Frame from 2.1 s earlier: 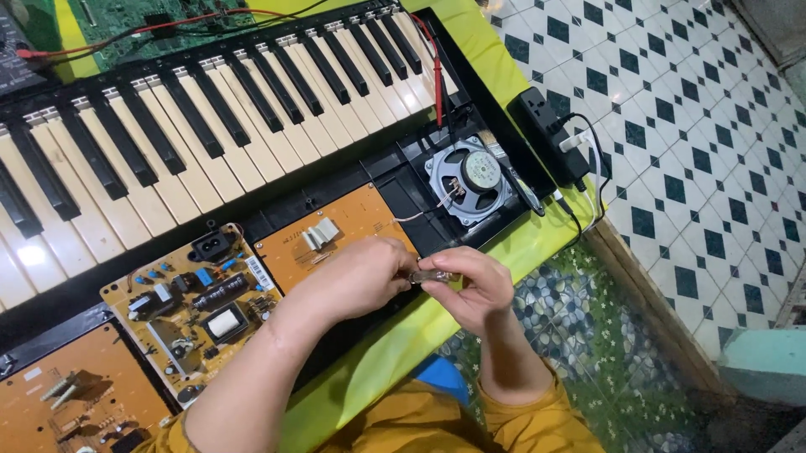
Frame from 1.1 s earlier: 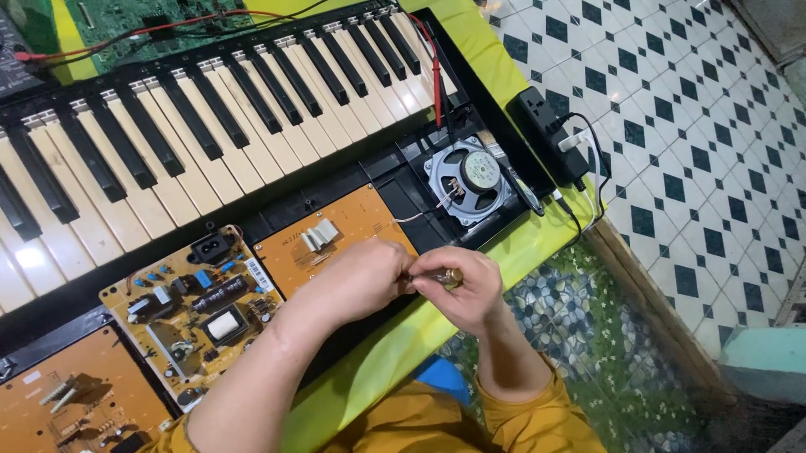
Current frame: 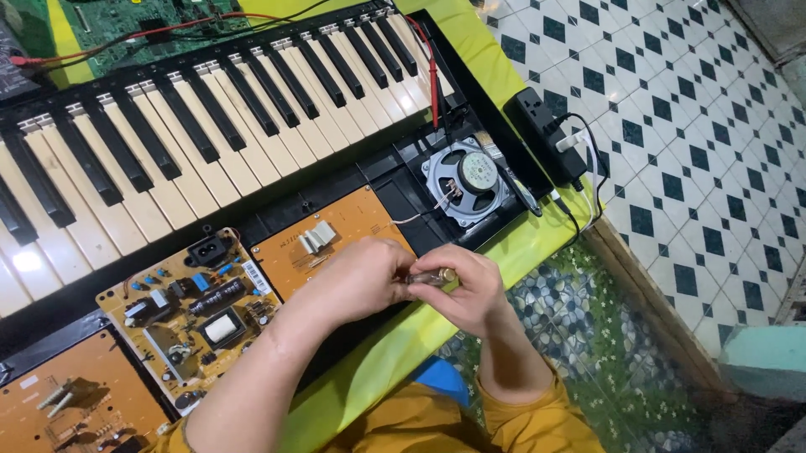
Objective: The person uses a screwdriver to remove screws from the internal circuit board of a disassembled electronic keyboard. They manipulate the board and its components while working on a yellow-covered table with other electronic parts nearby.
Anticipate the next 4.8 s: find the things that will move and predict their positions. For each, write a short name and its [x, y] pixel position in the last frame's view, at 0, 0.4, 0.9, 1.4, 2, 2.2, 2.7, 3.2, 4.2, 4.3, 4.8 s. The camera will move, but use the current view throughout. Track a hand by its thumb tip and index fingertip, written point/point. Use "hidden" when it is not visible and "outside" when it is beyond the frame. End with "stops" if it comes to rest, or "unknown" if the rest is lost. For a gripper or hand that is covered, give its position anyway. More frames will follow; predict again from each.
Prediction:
small screwdriver with clear handle and brass cap: [426, 277] [425, 278] [423, 280] [423, 279] [430, 284] [420, 281] [420, 277] [419, 286] [413, 279] [409, 286] [401, 275]
left hand: [411, 298]/[399, 295] [404, 296]/[398, 291] [404, 294]/[403, 292] [406, 293]/[405, 293] [411, 293]/[404, 292] [422, 302]/[418, 286] [428, 313]/[420, 286] [421, 296]/[416, 283] [410, 301]/[410, 273] [416, 306]/[412, 274] [406, 296]/[404, 262]
right hand: [405, 285]/[416, 268] [419, 284]/[420, 267] [416, 287]/[417, 269] [415, 285]/[420, 266] [421, 289]/[420, 277] [414, 291]/[425, 267] [418, 288]/[428, 262] [397, 299]/[429, 279] [410, 292]/[414, 267] [398, 299]/[410, 272] [404, 280]/[409, 263]

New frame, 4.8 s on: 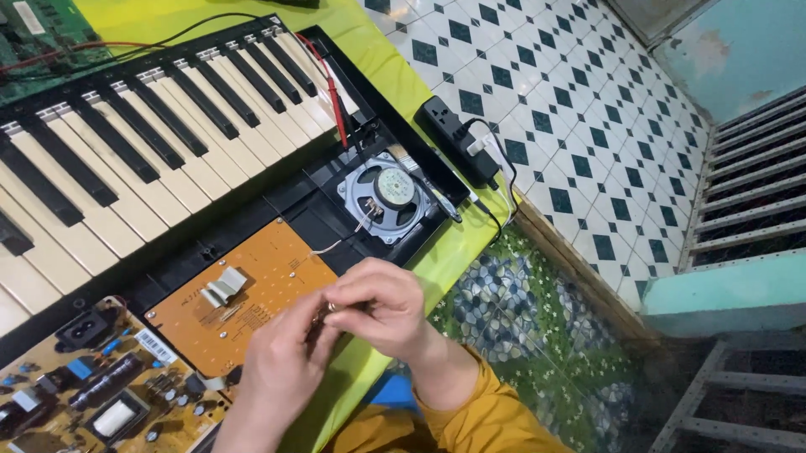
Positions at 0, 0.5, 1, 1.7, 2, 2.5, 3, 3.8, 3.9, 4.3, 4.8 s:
small screwdriver with clear handle and brass cap: [326, 311] [346, 318] [381, 282] [265, 375] [285, 339] [212, 325] outside [7, 331] [10, 338] [14, 342] [12, 362]
left hand: [338, 330]/[330, 295] [352, 330]/[341, 275] outside outside outside outside outside outside outside outside outside
right hand: [328, 317]/[331, 299] [334, 330]/[341, 306] [384, 291]/[388, 266] [256, 395]/[246, 379] [281, 352]/[274, 335] [221, 343]/[188, 332] outside outside outside [4, 359]/outside [4, 373]/outside

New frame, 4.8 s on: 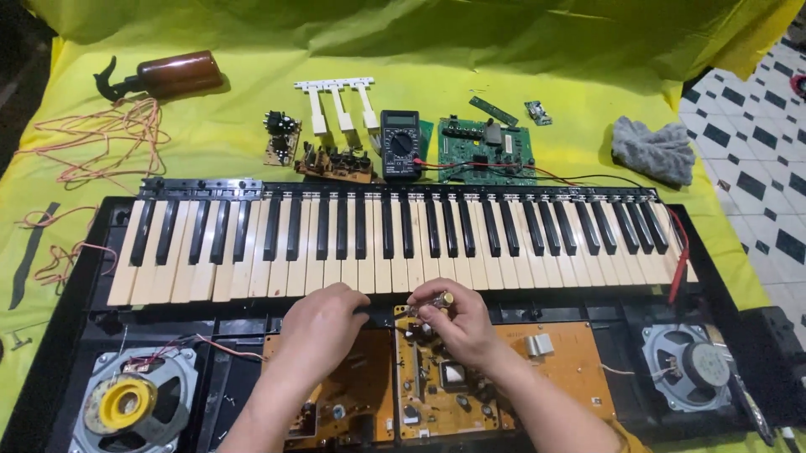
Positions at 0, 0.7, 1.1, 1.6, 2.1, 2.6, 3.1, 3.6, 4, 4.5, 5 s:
small screwdriver with clear handle and brass cap: [428, 306] [425, 312] [423, 313] [417, 319] [416, 321] [418, 319] [415, 324] [409, 316] [402, 323] [391, 326] [399, 323]
left hand: [359, 318]/[360, 308] [358, 308]/[359, 295] [363, 312]/[364, 297] [377, 325]/[380, 317] [387, 335]/[388, 332] [388, 331]/[387, 331] [384, 331]/[386, 331] [394, 331]/[397, 321] [395, 334]/[390, 331] [410, 347]/[395, 334] [408, 333]/[412, 315]
right hand: [422, 308]/[415, 300] [413, 320]/[412, 311] [412, 322]/[412, 310] [406, 328]/[404, 315] [406, 329]/[404, 316] [409, 327]/[407, 314] [404, 332]/[391, 312] [394, 325]/[394, 295] [399, 331]/[391, 312] [385, 340]/[379, 316] [392, 327]/[385, 311]

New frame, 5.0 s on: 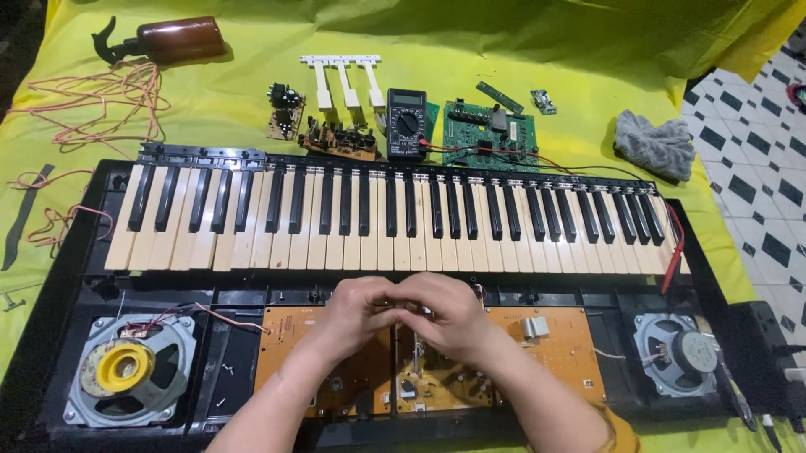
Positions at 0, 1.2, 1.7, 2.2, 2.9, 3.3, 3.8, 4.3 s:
small screwdriver with clear handle and brass cap: [398, 306] hidden [400, 300] [402, 302] [406, 305] [395, 299] [383, 292] [403, 291]
left hand: [407, 316]/[411, 298] [402, 319]/[399, 322] [407, 318]/[400, 309] [414, 317]/[401, 313] [404, 312]/[396, 302] [414, 319]/[400, 305] [400, 308]/[392, 297] [400, 315]/[406, 298]
right hand: [393, 308]/[386, 293] [389, 305]/[400, 304] [397, 304]/[417, 292] [391, 307]/[409, 298] [386, 318]/[393, 294] [382, 321]/[405, 290] [373, 299]/[402, 288] [388, 299]/[403, 284]

